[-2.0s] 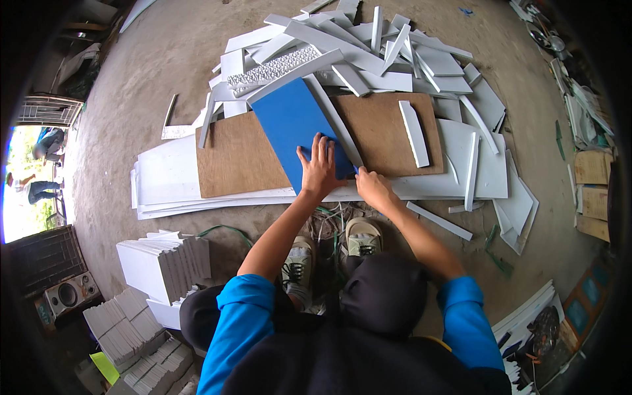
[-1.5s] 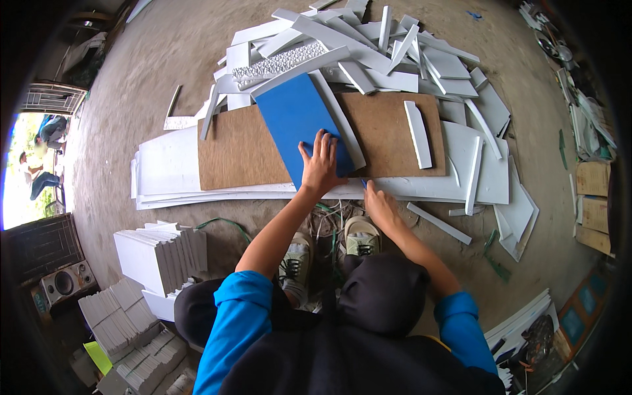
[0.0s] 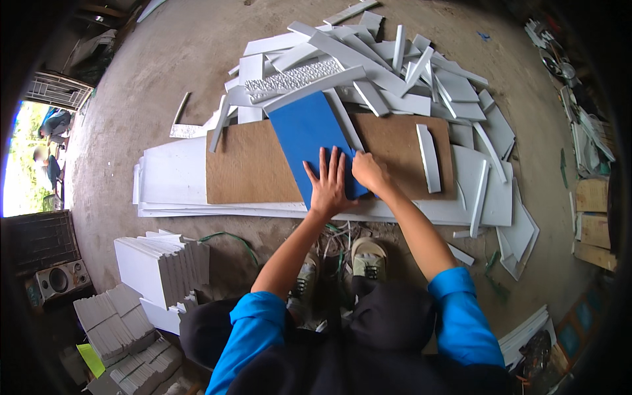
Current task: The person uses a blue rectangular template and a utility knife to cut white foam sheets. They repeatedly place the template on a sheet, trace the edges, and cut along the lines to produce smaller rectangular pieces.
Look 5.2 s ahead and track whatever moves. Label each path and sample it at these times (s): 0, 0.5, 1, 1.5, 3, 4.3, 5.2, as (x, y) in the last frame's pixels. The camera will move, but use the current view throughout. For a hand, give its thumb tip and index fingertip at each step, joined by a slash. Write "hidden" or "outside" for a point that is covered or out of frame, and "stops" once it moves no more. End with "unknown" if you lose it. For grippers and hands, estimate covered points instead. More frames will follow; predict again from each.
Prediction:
blue rectangular template: (315, 146) (315, 146) (313, 148) (278, 154) (254, 165) stops
blue utility knife: (354, 154) (373, 203) (379, 144) (374, 143) (424, 151) (401, 124) (397, 136)
white foam sheet: (341, 123) (341, 123) (351, 132) (332, 149) (350, 151) (352, 170) (351, 173)
left hand: (357, 204)/(342, 155) (357, 199)/(342, 153) (369, 172)/(359, 145) (320, 169)/(314, 146) (375, 101)/(360, 76) (379, 109)/(375, 101) (372, 112)/(372, 98)
right hand: (358, 161)/(361, 160) (374, 209)/(380, 206) (367, 143)/(376, 139) (362, 148)/(374, 140) (416, 150)/(422, 127) (401, 139)/(407, 143) (399, 151)/(404, 156)

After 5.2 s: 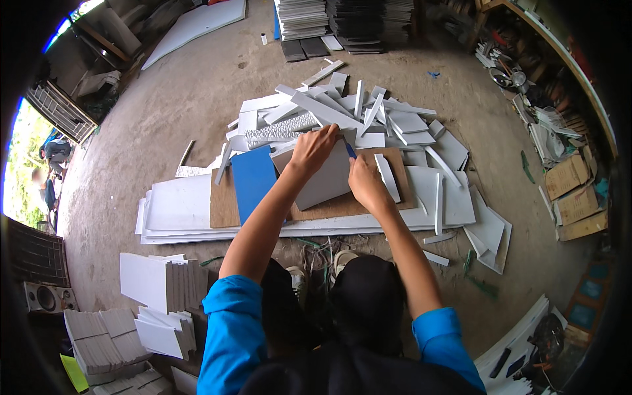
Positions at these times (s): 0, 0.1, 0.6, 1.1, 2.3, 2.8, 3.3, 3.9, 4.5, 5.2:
blue utility knife: (352, 153) (352, 151) (353, 161) (356, 172) (357, 178) (358, 183) (359, 186) (359, 192) (357, 206) (357, 207)
white foam sheet: (322, 176) (325, 176) (323, 174) (321, 172) (319, 171) (320, 171) (319, 170) (317, 169) (321, 168) (320, 159)
left hand: (334, 140)/(333, 131) (337, 141)/(335, 132) (346, 137)/(341, 129) (340, 139)/(342, 127) (344, 146)/(336, 137) (343, 147)/(338, 139) (342, 148)/(338, 144) (344, 148)/(338, 139) (348, 152)/(341, 143) (348, 148)/(343, 136)
right hand: (353, 162)/(359, 167) (353, 160)/(358, 164) (351, 155)/(356, 158) (353, 163)/(355, 163) (348, 163)/(351, 162) (346, 169)/(352, 168) (350, 175)/(353, 175) (348, 178)/(352, 179) (350, 198)/(353, 196) (344, 192)/(351, 190)

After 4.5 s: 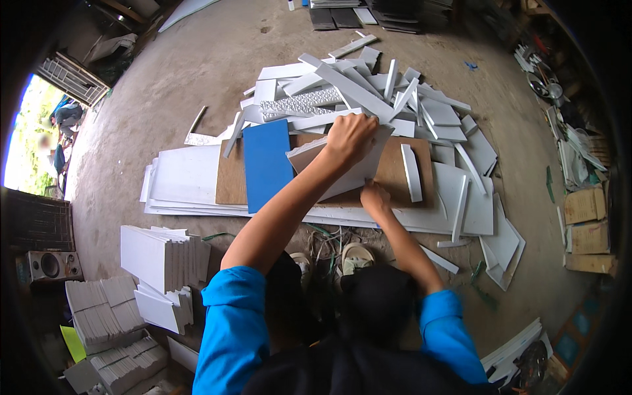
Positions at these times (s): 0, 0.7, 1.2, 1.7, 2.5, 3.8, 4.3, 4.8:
blue utility knife: (372, 197) (373, 198) (369, 194) (372, 206) (383, 173) (361, 186) stops
white foam sheet: (340, 162) (339, 152) (339, 155) (337, 155) (332, 150) (142, 256) stops
left hand: (372, 142)/(365, 130) (372, 137)/(368, 123) (373, 141)/(369, 129) (370, 128)/(362, 117) (288, 128)/(281, 134) (160, 281)/(155, 283) (168, 238)/(150, 236) (206, 164)/(179, 168)
right hand: (366, 187)/(370, 185) (361, 180)/(368, 178) (362, 185)/(366, 184) (364, 200)/(371, 193) (377, 176)/(392, 162) (154, 229)/(149, 216) (171, 212)/(171, 201) (300, 109)/(301, 107)

